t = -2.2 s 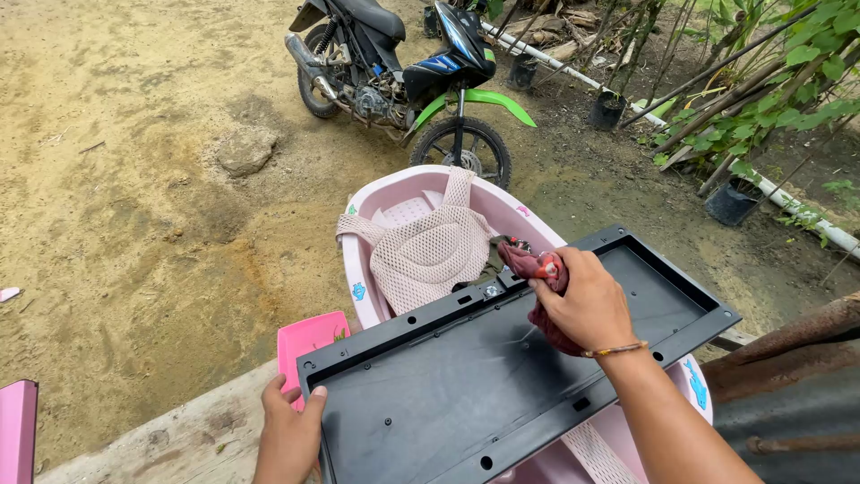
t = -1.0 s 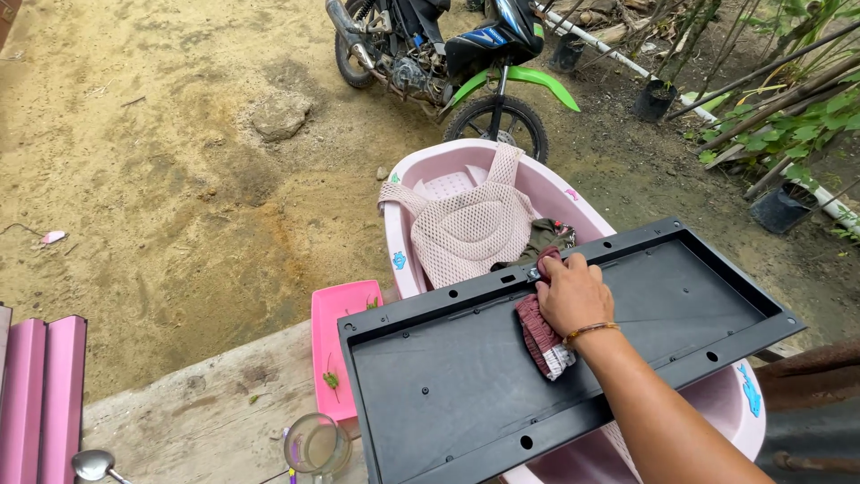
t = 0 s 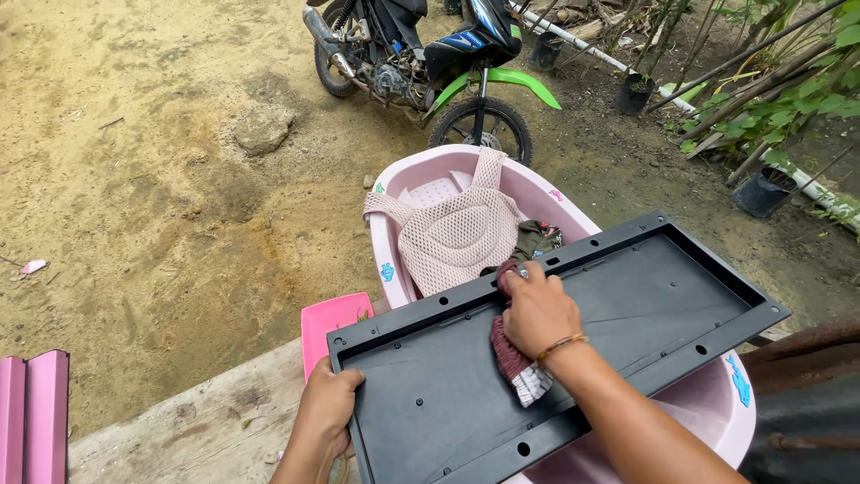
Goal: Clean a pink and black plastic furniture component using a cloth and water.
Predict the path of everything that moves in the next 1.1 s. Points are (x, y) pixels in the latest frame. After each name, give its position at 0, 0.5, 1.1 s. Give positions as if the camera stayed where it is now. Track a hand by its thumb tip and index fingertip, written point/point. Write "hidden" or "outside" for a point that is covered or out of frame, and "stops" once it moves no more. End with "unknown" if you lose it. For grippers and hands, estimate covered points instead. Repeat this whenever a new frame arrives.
pink and black plastic cabinet door panel: (554, 350) (503, 290) (524, 272)
maroon cloth with white patch: (515, 339) (722, 227) (465, 285)
left hand: (364, 366)/(358, 358) (328, 328)/(315, 287) (335, 352)/(323, 316)
right hand: (512, 311)/(505, 282) (780, 182)/(798, 157) (475, 304)/(475, 234)

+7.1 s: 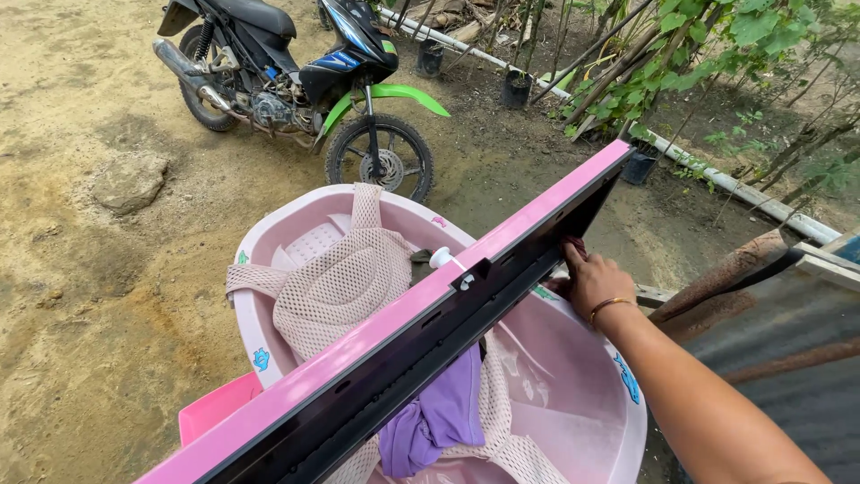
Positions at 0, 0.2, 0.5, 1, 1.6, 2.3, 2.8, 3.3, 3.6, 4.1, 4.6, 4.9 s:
pink and black plastic cabinet door panel: hidden hidden (386, 350) (417, 342) (410, 342) (413, 335) (417, 336) (417, 327) (416, 335) (462, 378) (494, 395) (481, 398)
maroon cloth with white patch: (571, 258) (552, 265) (511, 311) outside (380, 423) (373, 436) (381, 444) outside outside (544, 369) (622, 454) outside
right hand: (573, 274)/(572, 235) (549, 291)/(545, 256) (485, 347)/(482, 313) outside (369, 429)/(391, 394) (383, 477)/(367, 417) (388, 457)/(380, 415) outside outside/(321, 470) (569, 315)/(537, 323) (602, 448)/(605, 433) outside/(380, 463)

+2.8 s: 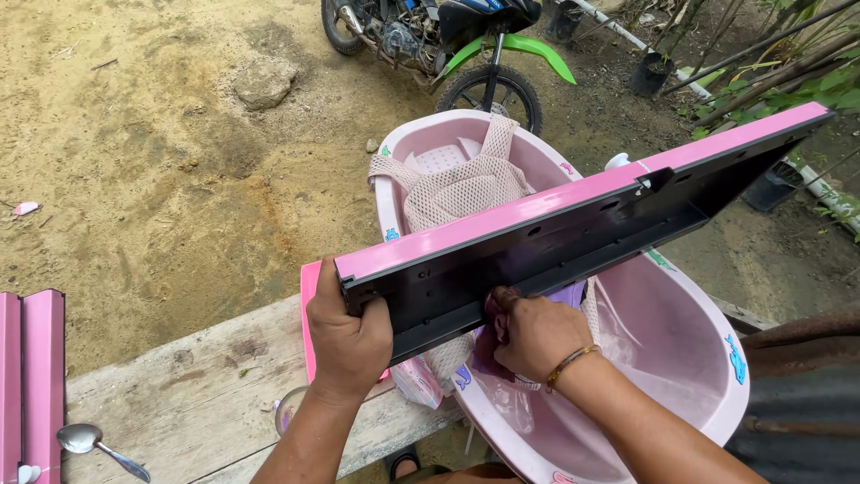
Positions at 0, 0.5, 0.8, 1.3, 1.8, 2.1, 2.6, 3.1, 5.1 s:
pink and black plastic cabinet door panel: (580, 231) (583, 223) (578, 231) (636, 265) (627, 312) (592, 324) (594, 327) (591, 321) (570, 308)
maroon cloth with white patch: (493, 329) (412, 353) (449, 351) (673, 311) (736, 406) (513, 361) (395, 355) (493, 268) (595, 233)
left hand: (371, 294)/(365, 255) (374, 293)/(364, 252) (380, 300)/(373, 261) (455, 376)/(420, 312) (447, 415)/(454, 388) (417, 440)/(437, 408) (364, 326)/(401, 329) (366, 324)/(395, 329) outside
right hand: (499, 341)/(495, 307) (422, 384)/(421, 362) (459, 379)/(440, 331) (725, 264)/(677, 269) (717, 393)/(719, 386) (514, 409)/(511, 330) (401, 395)/(384, 356) (469, 277)/(477, 267) (585, 257)/(583, 235)

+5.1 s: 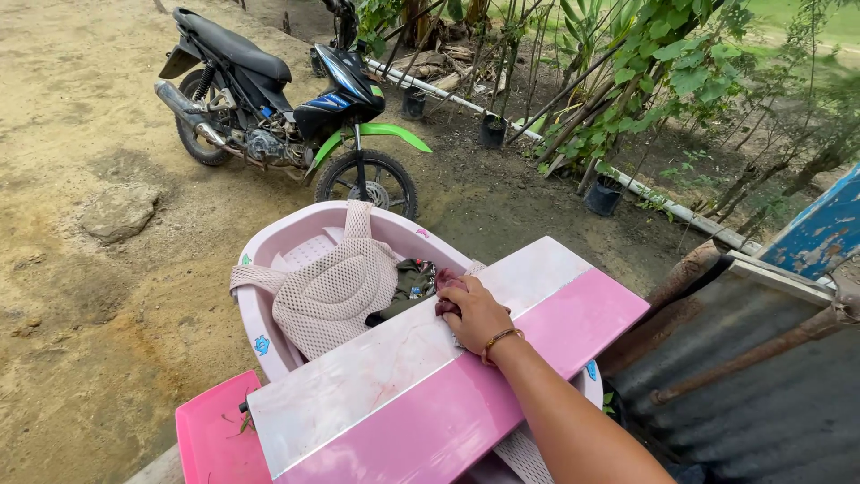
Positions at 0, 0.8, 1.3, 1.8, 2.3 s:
pink and black plastic cabinet door panel: (450, 366) (448, 367) (473, 370) (459, 372) (457, 389)
maroon cloth with white patch: (450, 292) (449, 293) (455, 302) (375, 381) (540, 292)
right hand: (448, 316)/(441, 296) (448, 315)/(442, 296) (450, 326)/(446, 292) (399, 419)/(377, 391) (526, 304)/(538, 288)

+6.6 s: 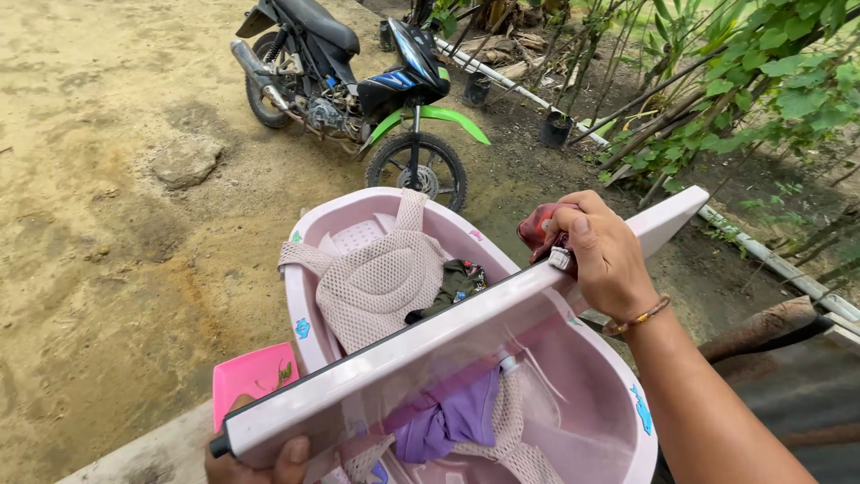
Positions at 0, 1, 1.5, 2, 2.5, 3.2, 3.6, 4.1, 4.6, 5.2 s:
pink and black plastic cabinet door panel: (470, 336) (499, 333) (493, 332) (488, 346) (475, 383) (470, 371) (486, 364) (481, 358) (485, 356) (482, 364)
maroon cloth with white patch: (546, 234) (219, 392) (440, 284) (592, 226) (597, 326) (498, 354) (304, 451) (307, 417) (308, 378) (312, 389)
left hand: outside/(314, 444) (312, 439)/(302, 385) (333, 434)/(297, 402) (337, 455)/(297, 420) outside (295, 463)/(274, 431) (269, 464)/(287, 423) outside/(296, 427) (279, 453)/(288, 428) (335, 454)/(312, 425)
right hand: (571, 216)/(543, 233) outside/(215, 417) (436, 321)/(451, 291) (621, 220)/(604, 231) (619, 310)/(608, 318) (470, 391)/(482, 374) outside/(288, 453) (339, 442)/(312, 423) (325, 398)/(326, 368) (264, 333)/(272, 324)

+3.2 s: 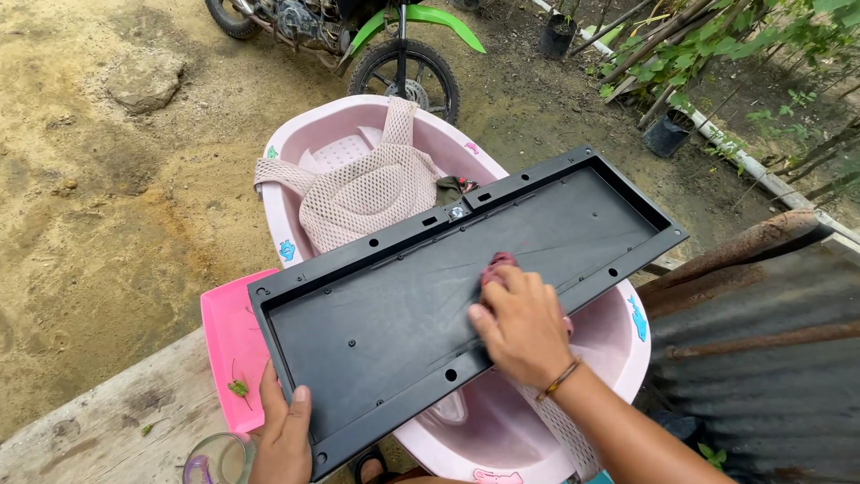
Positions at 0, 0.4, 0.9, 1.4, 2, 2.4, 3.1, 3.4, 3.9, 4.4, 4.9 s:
pink and black plastic cabinet door panel: (470, 296) (488, 287) (484, 280) (487, 279) (484, 286) (476, 289) (474, 286) (468, 293) (456, 297) stops
maroon cloth with white patch: (501, 276) (306, 373) (306, 342) (304, 303) (310, 315) (385, 321) (337, 303) (374, 300) (369, 344) (371, 335) (343, 304)
left hand: (298, 386)/(274, 358) (272, 388)/(287, 349) (335, 412)/(297, 352) (281, 377)/(289, 355) (337, 376)/(313, 351) (335, 382)/(293, 358) (339, 393)/(309, 356) (335, 398)/(307, 351) (337, 393)/(296, 377) (356, 415)/(350, 411) (360, 422)/(350, 419)
right hand: (472, 313)/(484, 297) (328, 403)/(289, 375) (341, 365)/(312, 348) (323, 322)/(322, 293) (252, 259)/(261, 250) (294, 323)/(275, 313) (316, 361)/(280, 356) (293, 330)/(273, 329) (292, 343)/(289, 344) (289, 331)/(289, 333) (317, 392)/(318, 396)

